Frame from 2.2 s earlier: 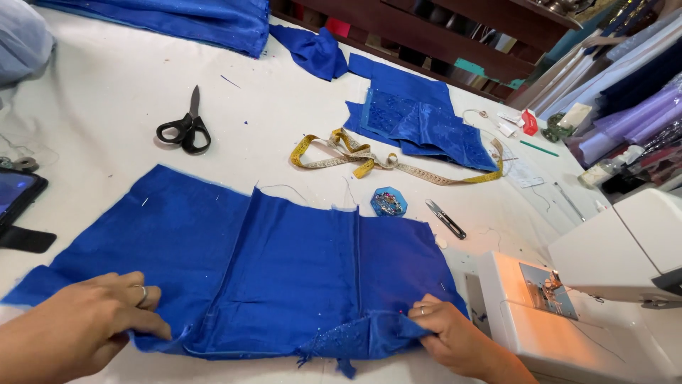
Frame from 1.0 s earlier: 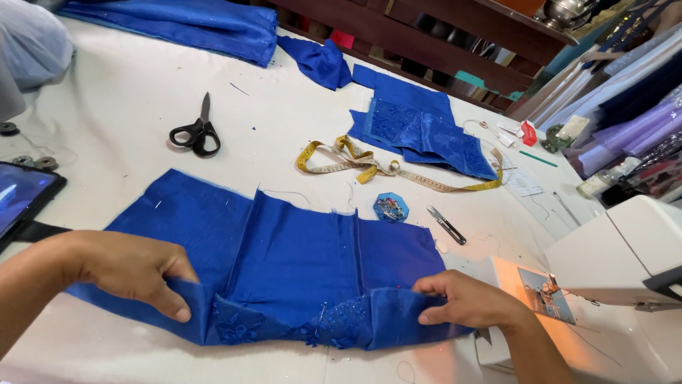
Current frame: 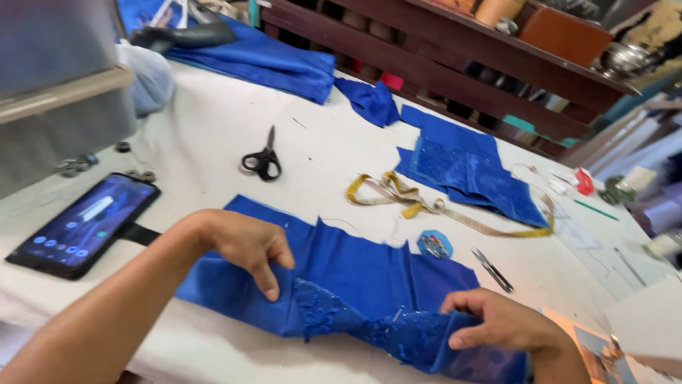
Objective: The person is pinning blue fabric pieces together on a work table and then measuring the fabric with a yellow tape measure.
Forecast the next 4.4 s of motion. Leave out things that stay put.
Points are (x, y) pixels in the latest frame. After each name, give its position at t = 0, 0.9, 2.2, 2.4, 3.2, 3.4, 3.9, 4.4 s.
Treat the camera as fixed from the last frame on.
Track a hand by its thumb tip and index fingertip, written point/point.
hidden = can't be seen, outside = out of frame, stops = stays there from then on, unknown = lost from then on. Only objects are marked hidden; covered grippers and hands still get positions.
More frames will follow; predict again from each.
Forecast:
blue satin bodice with lace panel: (346, 299) (353, 271) (367, 279) (367, 269) (367, 255) (365, 261) (352, 283) (354, 269)
left hand: (273, 301)/(260, 284) (291, 265)/(272, 227) (288, 254)/(283, 251) (294, 244)/(295, 243) (311, 215)/(330, 212) (298, 214)/(322, 212) (210, 288)/(218, 277) (178, 172)/(175, 170)
right hand: (449, 343)/(444, 327) (443, 310)/(456, 304) (458, 279)/(459, 290) (462, 264)/(458, 267) (453, 237)/(440, 243) (445, 243)/(441, 251) (468, 374)/(455, 320) (563, 318)/(558, 305)

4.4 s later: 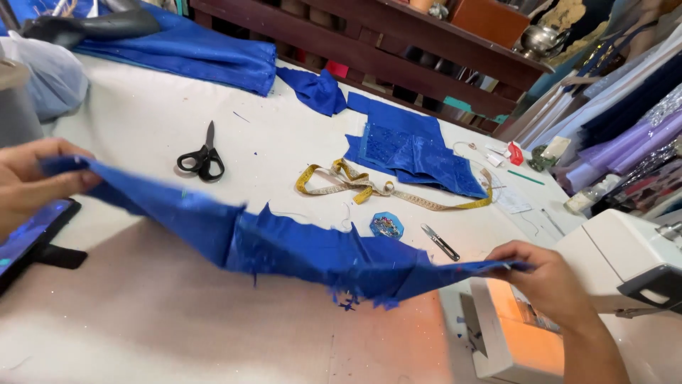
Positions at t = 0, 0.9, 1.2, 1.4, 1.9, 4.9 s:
blue satin bodice with lace panel: (304, 256) (295, 260) (298, 262) (295, 258) (290, 260) (292, 290)
left hand: (98, 177)/(94, 175) (169, 159)/(161, 158) (156, 175)/(131, 182) (135, 204)/(122, 185) (125, 213)/(133, 191) unknown
right hand: (496, 274)/(491, 264) (423, 224)/(434, 234) (423, 240)/(447, 243) (431, 254)/(448, 238) (438, 278)/(435, 272) (400, 207)/(400, 214)

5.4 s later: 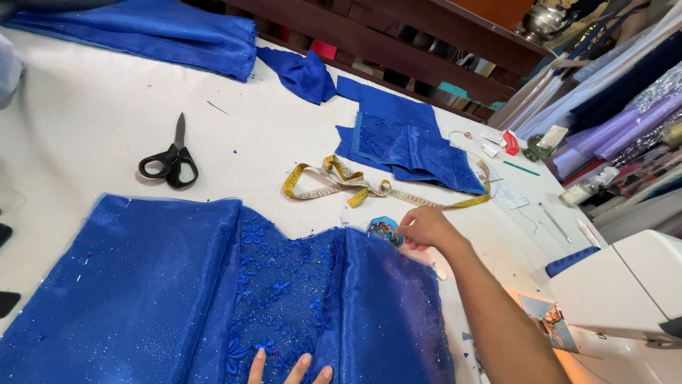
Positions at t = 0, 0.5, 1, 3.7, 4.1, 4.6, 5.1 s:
small blue octagonal pin container: (385, 231) (405, 211) stops
right hand: (397, 228)/(403, 230) (434, 233)/(427, 233) (460, 266)/(460, 268) (441, 360)/(436, 328) (440, 358)/(434, 328) (444, 359)/(437, 330) (436, 328)/(436, 311)

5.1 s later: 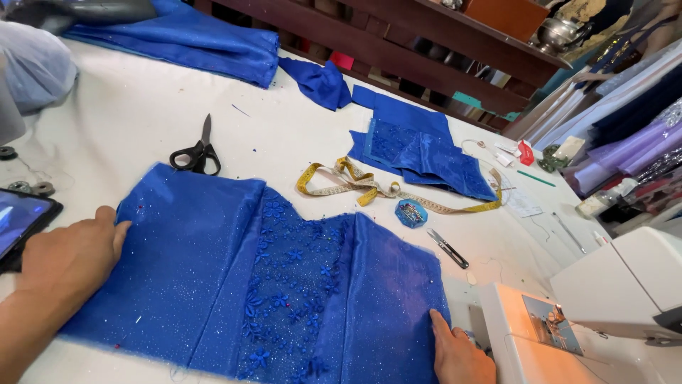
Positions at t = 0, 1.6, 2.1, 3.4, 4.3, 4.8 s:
yellow tape measure: (382, 189) hidden (375, 192) (341, 231) (356, 211) (373, 203)
left hand: (127, 227)/(101, 234) (117, 274)/(90, 230) (379, 192)/(385, 197) (349, 198)/(357, 208) (284, 181)/(292, 187) (273, 184)/(284, 188)

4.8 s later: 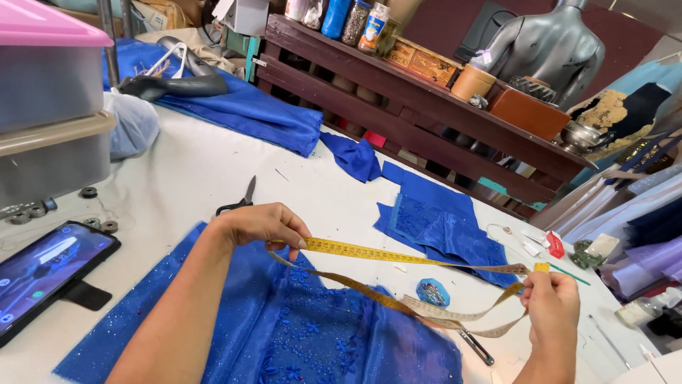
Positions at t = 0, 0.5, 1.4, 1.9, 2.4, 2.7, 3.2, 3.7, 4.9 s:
yellow tape measure: (394, 277) (397, 257) (385, 255) (377, 287) (353, 282) (364, 283) (364, 283) (363, 283) (371, 289)
left hand: (302, 247)/(312, 252) (289, 236)/(297, 239) (268, 231)/(279, 233) (282, 238)/(282, 242) (333, 246)/(334, 249) (357, 254)/(356, 256) (360, 255)/(359, 257) (364, 255)/(364, 258) (362, 270)/(364, 261)
right hand: (532, 278)/(534, 283) (566, 285)/(577, 292) (605, 302)/(602, 306) (551, 298)/(550, 304) (378, 272)/(378, 267) (370, 267)/(372, 273) (368, 264)/(371, 278) stops

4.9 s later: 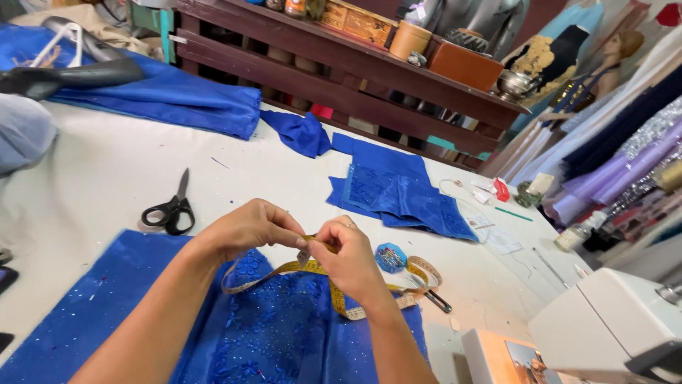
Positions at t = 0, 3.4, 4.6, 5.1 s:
yellow tape measure: (318, 267) outside outside outside
left hand: (305, 249)/(307, 240) outside (0, 358)/outside unknown

